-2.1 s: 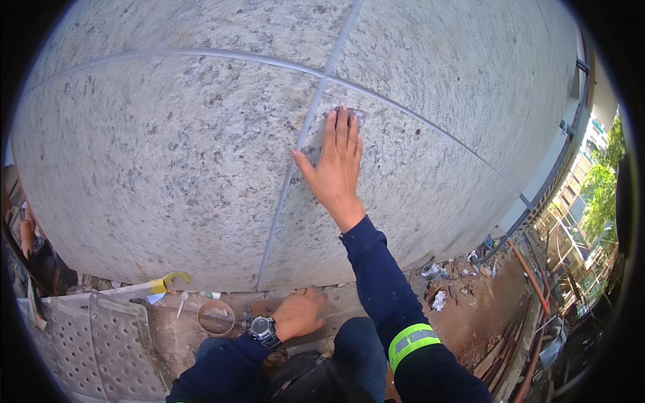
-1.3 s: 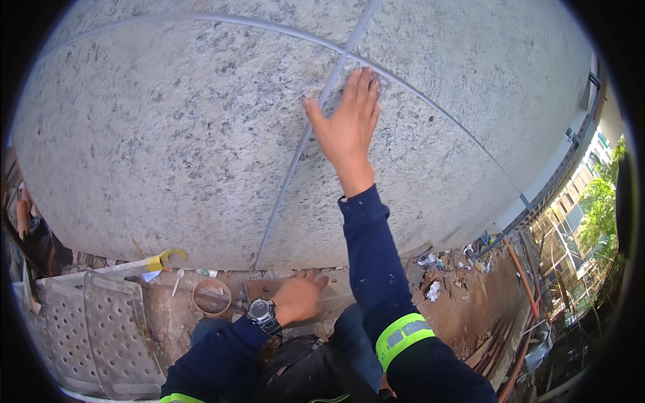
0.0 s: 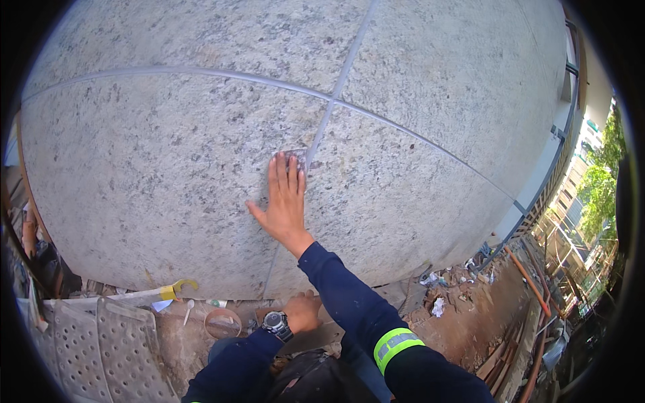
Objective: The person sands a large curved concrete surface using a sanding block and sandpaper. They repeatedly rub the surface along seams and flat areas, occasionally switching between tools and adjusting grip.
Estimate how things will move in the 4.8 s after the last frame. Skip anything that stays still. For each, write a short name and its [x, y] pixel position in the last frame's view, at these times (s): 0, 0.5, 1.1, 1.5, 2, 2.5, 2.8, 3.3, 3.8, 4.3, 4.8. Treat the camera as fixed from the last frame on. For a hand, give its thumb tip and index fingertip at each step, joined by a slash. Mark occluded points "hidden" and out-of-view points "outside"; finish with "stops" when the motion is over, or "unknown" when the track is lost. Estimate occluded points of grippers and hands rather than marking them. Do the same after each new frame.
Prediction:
reddish sandpaper block: [290, 169] [298, 121] [280, 160] [282, 146] [271, 166] [287, 120] [298, 114] [282, 132] [273, 143] [277, 113] [305, 75]
left hand: [318, 322]/[318, 302] [321, 326]/[321, 310] [287, 234]/[274, 205] [299, 165]/[291, 127] [296, 184]/[277, 147] [319, 149]/[297, 101] [327, 151]/[311, 103] [313, 163]/[294, 115] [305, 169]/[280, 125] [310, 139]/[285, 91] [325, 113]/[319, 62]
right hand: [252, 196]/[279, 155] [250, 150]/[287, 107] [235, 189]/[261, 145] [336, 181]/[354, 144] [383, 180]/[408, 172] [384, 181]/[410, 173] unknown

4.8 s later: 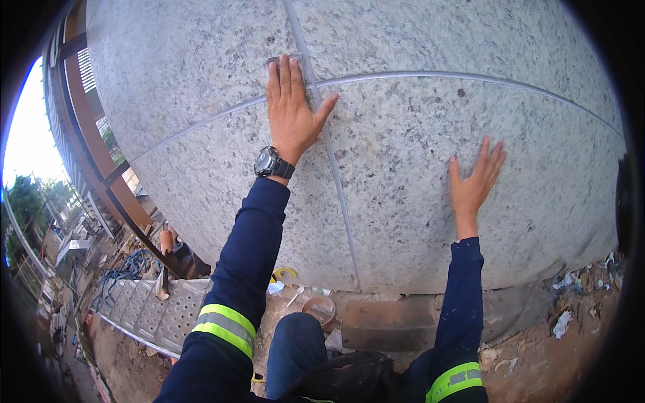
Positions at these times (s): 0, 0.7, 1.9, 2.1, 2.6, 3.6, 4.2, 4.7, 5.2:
reddish sandpaper block: [286, 78] [241, 110] [206, 169] [271, 194] [276, 208] [293, 209] [293, 208] [291, 207] [269, 201]
dark sanding stick with white end: hidden hidden [448, 401] [448, 401] outside [306, 86] [300, 84] [277, 84] [331, 166]
left hand: [335, 98]/[291, 59] [293, 105]/[243, 92] [257, 171]/[229, 160] [296, 193]/[260, 178] [307, 211]/[272, 193] [324, 217]/[288, 196] [327, 215]/[288, 194] [327, 213]/[288, 193] [283, 205]/[260, 187]

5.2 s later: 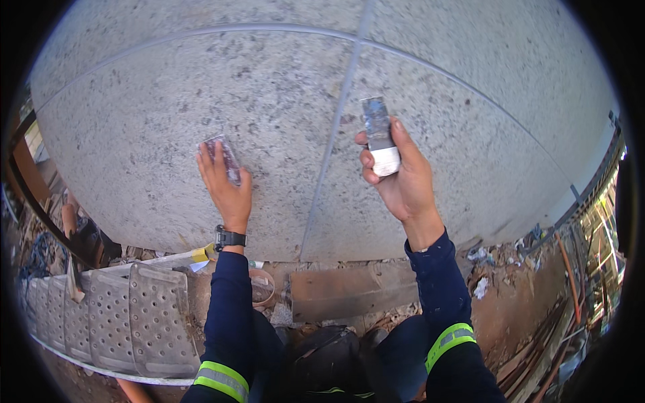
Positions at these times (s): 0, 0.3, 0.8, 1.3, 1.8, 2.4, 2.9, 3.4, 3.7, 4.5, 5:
reddish sandpaper block: [224, 161] [321, 199] [369, 226] [356, 224] [362, 225] [365, 224] [343, 218] [351, 223] stops
dark sanding stick with white end: [380, 136] [407, 206] [400, 241] [371, 241] hidden hidden [364, 242] [380, 230] [369, 241] [372, 242] [377, 237]
left hand: [240, 168]/[216, 143] [292, 191]/[315, 175] [350, 215]/[372, 209] [340, 214]/[365, 210] [346, 212]/[368, 210] [350, 211]/[368, 208] [325, 205]/[347, 199] [328, 208]/[352, 203] stops
right hand: [401, 122]/[372, 114] [396, 210]/[388, 182] [383, 257]/[379, 227] [365, 259]/[356, 229] [370, 249]/[362, 218] [376, 241]/[372, 209] [359, 256]/[349, 227] [366, 249]/[357, 224] stops

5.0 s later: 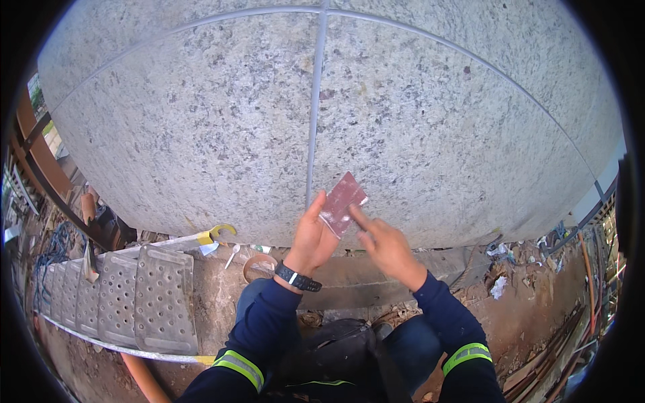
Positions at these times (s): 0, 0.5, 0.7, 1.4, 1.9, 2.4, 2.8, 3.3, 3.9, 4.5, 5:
reddish sandpaper block: [343, 204] [345, 207] [344, 206] [343, 204] [348, 207] [352, 209] [340, 200] [359, 218] [361, 223] [363, 210] [369, 215]
dark sanding stick with white end: [361, 220] [367, 213] [358, 222] [355, 225] [362, 218] [373, 212] [389, 212] [369, 226] [371, 230] [371, 222] [371, 229]
right hand: [359, 237]/[352, 206] [360, 232]/[354, 203] [358, 235]/[352, 205] [360, 237]/[352, 205] [364, 235]/[356, 203] [361, 240]/[354, 205] [399, 215]/[385, 192] [377, 226]/[367, 226] [375, 226]/[369, 233] [375, 223]/[372, 220] [365, 228]/[378, 230]

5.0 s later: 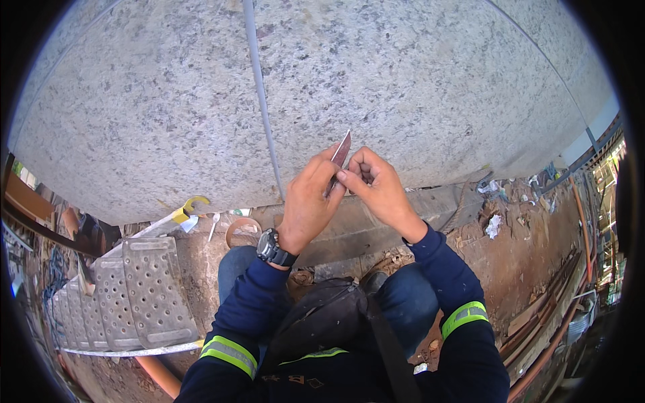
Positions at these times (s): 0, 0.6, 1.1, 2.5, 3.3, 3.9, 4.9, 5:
reddish sandpaper block: [340, 159] [321, 161] [319, 153] [316, 153] [326, 155] [319, 156] stops
dark sanding stick with white end: [345, 175] [332, 167] [341, 159] [332, 172] [351, 162] [335, 177] [335, 166] [346, 160]
left hand: [342, 178]/[338, 168] [321, 158]/[318, 148] [310, 152]/[324, 140] [300, 146]/[324, 136] [308, 146]/[331, 137] [303, 148]/[327, 141] [299, 149]/[321, 139] [298, 149]/[320, 138]
right hand: [337, 175]/[353, 175] [342, 190]/[334, 153] [350, 181]/[335, 143] [344, 184]/[329, 155] [350, 181]/[335, 152] [344, 187]/[330, 159] [345, 184]/[332, 155] [346, 180]/[334, 151]

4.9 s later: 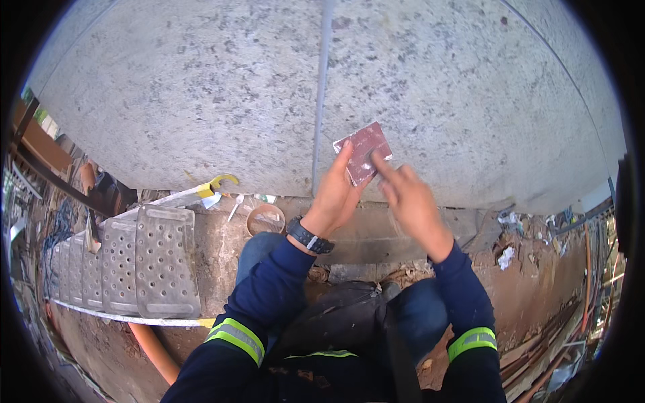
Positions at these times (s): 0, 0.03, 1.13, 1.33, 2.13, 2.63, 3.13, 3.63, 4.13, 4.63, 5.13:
reddish sandpaper block: [363, 153] [365, 155] [366, 153] [351, 143] [352, 146] [358, 148] [356, 147] [359, 147] [357, 145] [362, 145] [356, 131]
dark sanding stick with white end: [381, 167] [392, 164] [374, 174] [362, 180] [358, 182] [364, 182] [365, 183] [368, 176] [367, 176] [373, 170] [393, 156]
left hand: [351, 144]/[371, 138] [349, 143]/[371, 137] [351, 148]/[370, 144] [340, 141]/[359, 136] [343, 142]/[366, 137] [346, 142]/[369, 135] [343, 142]/[367, 135] [347, 143]/[371, 137] [342, 140]/[365, 133] [340, 139]/[366, 132] [332, 128]/[346, 118]
right hand: [386, 187]/[380, 156] [388, 184]/[383, 153] [377, 193]/[371, 159] [367, 203]/[360, 164] [372, 185]/[368, 153] [376, 182]/[373, 152] [376, 185]/[371, 155] [375, 180]/[371, 148] [372, 179]/[367, 148] [382, 176]/[373, 144] [381, 166]/[374, 156]

